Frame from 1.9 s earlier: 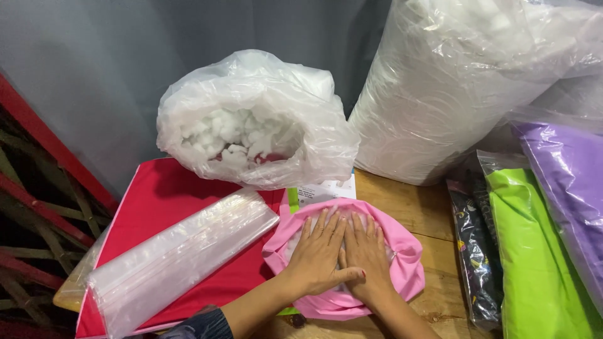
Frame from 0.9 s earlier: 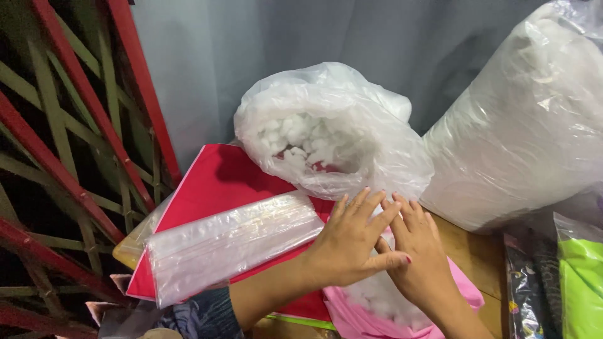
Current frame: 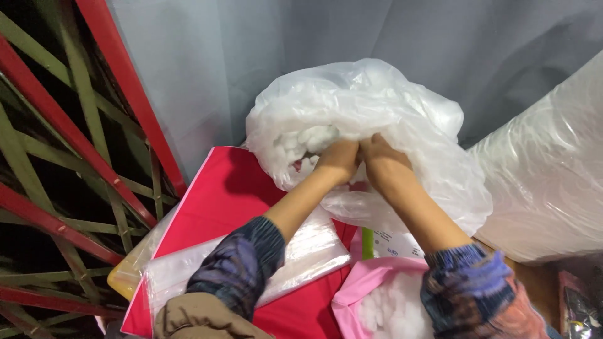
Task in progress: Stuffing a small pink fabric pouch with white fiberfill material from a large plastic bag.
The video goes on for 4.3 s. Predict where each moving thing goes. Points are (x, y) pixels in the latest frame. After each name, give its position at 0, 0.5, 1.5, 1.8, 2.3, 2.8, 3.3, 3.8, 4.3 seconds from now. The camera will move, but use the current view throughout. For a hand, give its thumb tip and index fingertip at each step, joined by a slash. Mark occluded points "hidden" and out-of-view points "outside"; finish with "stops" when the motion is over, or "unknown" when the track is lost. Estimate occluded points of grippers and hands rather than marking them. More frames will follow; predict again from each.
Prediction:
small white fiberfill tuft: hidden (382, 184) (533, 303) (501, 328) outside outside outside outside outside
left hand: (358, 154)/(353, 145) (369, 195)/(369, 165) (490, 281)/(489, 268) (506, 296)/(495, 274) (502, 310)/(503, 300) (455, 329)/(451, 327) outside/(563, 337) (480, 330)/(478, 326) (415, 314)/(415, 314)
right hand: (363, 154)/(363, 155) (406, 196)/(407, 189) (563, 324)/(533, 297) outside/(491, 338) outside outside outside outside outside

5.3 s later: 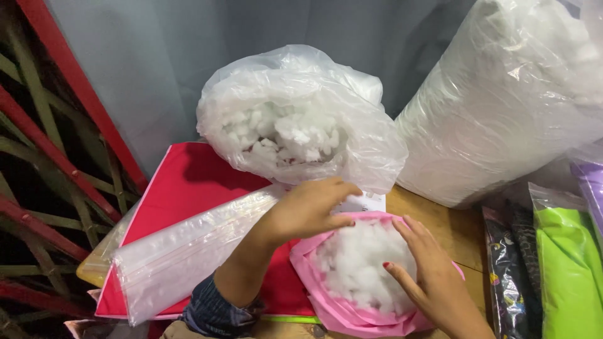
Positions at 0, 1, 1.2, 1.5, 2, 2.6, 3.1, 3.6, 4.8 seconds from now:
large white fiberfill clump: hidden (319, 136) (334, 150) (334, 160) (374, 150) (468, 232) (492, 239) (434, 236) (447, 248)
left hand: (352, 221)/(357, 196) (295, 123)/(295, 134) (315, 127)/(316, 135) (316, 137)/(332, 144) (283, 118)/(294, 130) (375, 210)/(375, 181) (371, 219)/(376, 218) (383, 247)/(374, 250) (388, 218)/(400, 206)
right hand: (387, 267)/(393, 223) (332, 141)/(330, 124) (339, 157)/(336, 139) (321, 177)/(322, 139) (371, 166)/(380, 150) (472, 242)/(483, 191) (491, 250)/(489, 220) (434, 249)/(440, 241) (459, 260)/(431, 239)

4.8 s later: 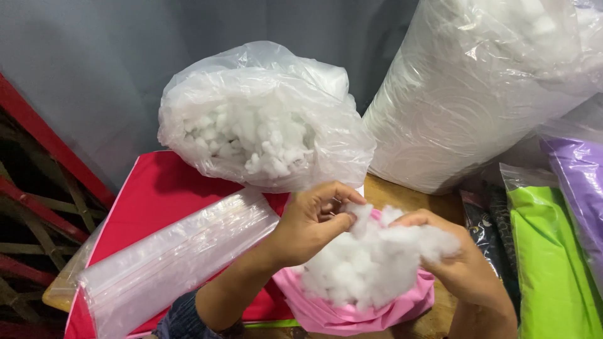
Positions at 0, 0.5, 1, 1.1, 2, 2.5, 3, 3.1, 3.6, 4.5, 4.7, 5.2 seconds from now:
large white fiberfill clump: (410, 243) (370, 249) (417, 254) (414, 262) (426, 251) (417, 254) (390, 217) (377, 220) (348, 218) (297, 240) (298, 233) (340, 237)
left hand: (350, 216)/(360, 203) (319, 255)/(323, 262) (323, 245)/(328, 237) (342, 246)/(345, 238) (346, 236)/(348, 222) (379, 270)/(385, 245) (382, 260)/(374, 176) (390, 247)/(375, 179) (358, 199)/(365, 189) (305, 243)/(293, 244) (315, 231)/(303, 240) (332, 257)/(331, 247)
right hand: (419, 255)/(396, 234) (389, 257)/(360, 239) (428, 262)/(391, 229) (423, 267)/(385, 237) (433, 255)/(403, 215) (428, 258)/(397, 222) (396, 229)/(390, 197) (370, 228)/(366, 206) (359, 245)/(366, 193) (313, 272)/(311, 264) (313, 275)/(302, 262) (356, 258)/(350, 242)

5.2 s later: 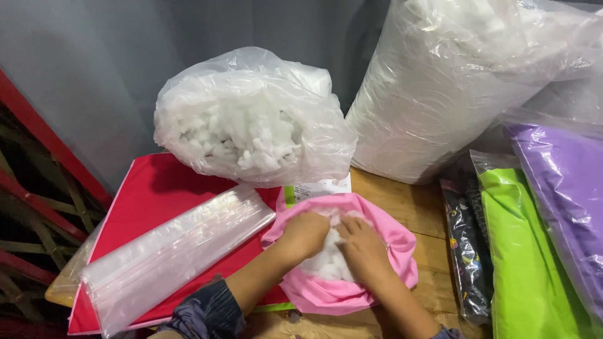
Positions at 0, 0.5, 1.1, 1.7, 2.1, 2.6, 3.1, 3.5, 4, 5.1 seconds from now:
large white fiberfill clump: (328, 224) (324, 222) (334, 205) (342, 215) (332, 207) (316, 194) (342, 221) (332, 211) (341, 219) (323, 201)
left hand: (322, 242)/(320, 234) (319, 233)/(327, 225) (352, 203)/(351, 195) (358, 206)/(361, 204) (349, 214)/(353, 200) (328, 199)/(333, 177) (345, 240)/(359, 204) (334, 224)/(347, 205) (344, 239)/(360, 198) (330, 194)/(339, 164)
right hand: (343, 241)/(337, 228) (361, 243)/(352, 223) (315, 246)/(319, 222) (370, 221)/(370, 199) (393, 208)/(391, 206) (428, 203)/(428, 195) (353, 230)/(350, 215) (395, 206)/(396, 200) (351, 232)/(352, 207) (324, 262)/(321, 234)

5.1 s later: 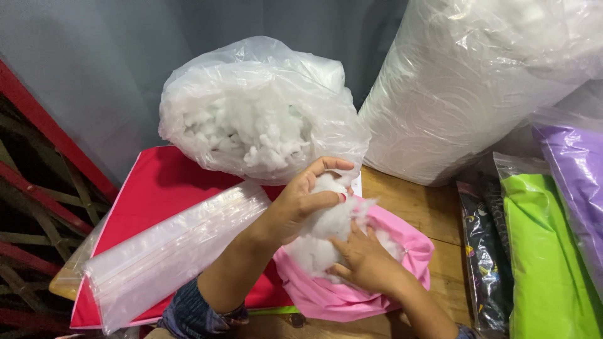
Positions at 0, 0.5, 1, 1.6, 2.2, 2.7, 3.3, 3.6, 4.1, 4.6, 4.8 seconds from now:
large white fiberfill clump: (333, 207) (351, 212) (348, 208) (358, 220) (320, 188) (348, 209) (355, 210) (350, 206) (327, 185) stops
left hand: (341, 200)/(352, 168) (355, 206)/(368, 187) (360, 196)/(360, 183) (376, 235)/(378, 213) (321, 191)/(336, 163) (348, 216)/(365, 186) (349, 225)/(371, 194) (349, 220)/(367, 192) (325, 195)/(340, 161) (310, 186)/(328, 149) (315, 189)/(333, 154)
right hand: (330, 267)/(328, 237) (382, 240)/(389, 200) (379, 241)/(385, 212) (407, 214)/(405, 216) (404, 226)/(401, 224) (370, 244)/(375, 210) (416, 219)/(418, 216) (448, 207)/(449, 208) (446, 209)/(447, 209) (441, 209)/(443, 210) (395, 218)/(392, 216)

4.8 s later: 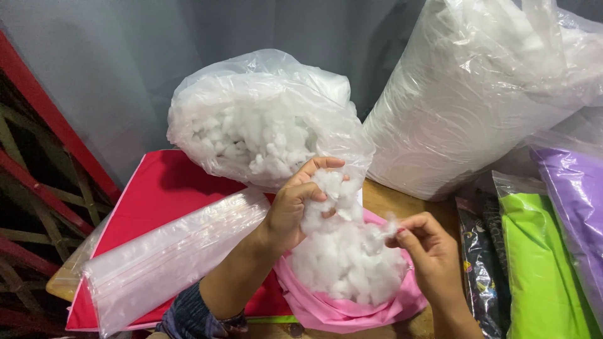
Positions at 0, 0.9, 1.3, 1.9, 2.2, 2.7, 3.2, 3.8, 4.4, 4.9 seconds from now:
large white fiberfill clump: (332, 196) (358, 211) (348, 205) (363, 224) (356, 219) (361, 222) (347, 230) (350, 221) (350, 218) (335, 197)
left hand: (323, 199)/(341, 165) (349, 221)/(365, 194) (342, 213)/(358, 187) (355, 237)/(379, 204) (351, 226)/(369, 211) (383, 237)/(373, 216) (366, 242)/(365, 240) (346, 226)/(369, 191) (348, 222)/(357, 190) (334, 204)/(340, 173)
right hand: (398, 231)/(395, 229) (418, 232)/(424, 226) (394, 247)/(391, 227) (390, 238)/(389, 231) (419, 235)/(421, 228) (414, 232)/(420, 226) (418, 237)/(427, 236) (333, 276)/(334, 258) (367, 245)/(367, 243) (412, 244)/(412, 236)

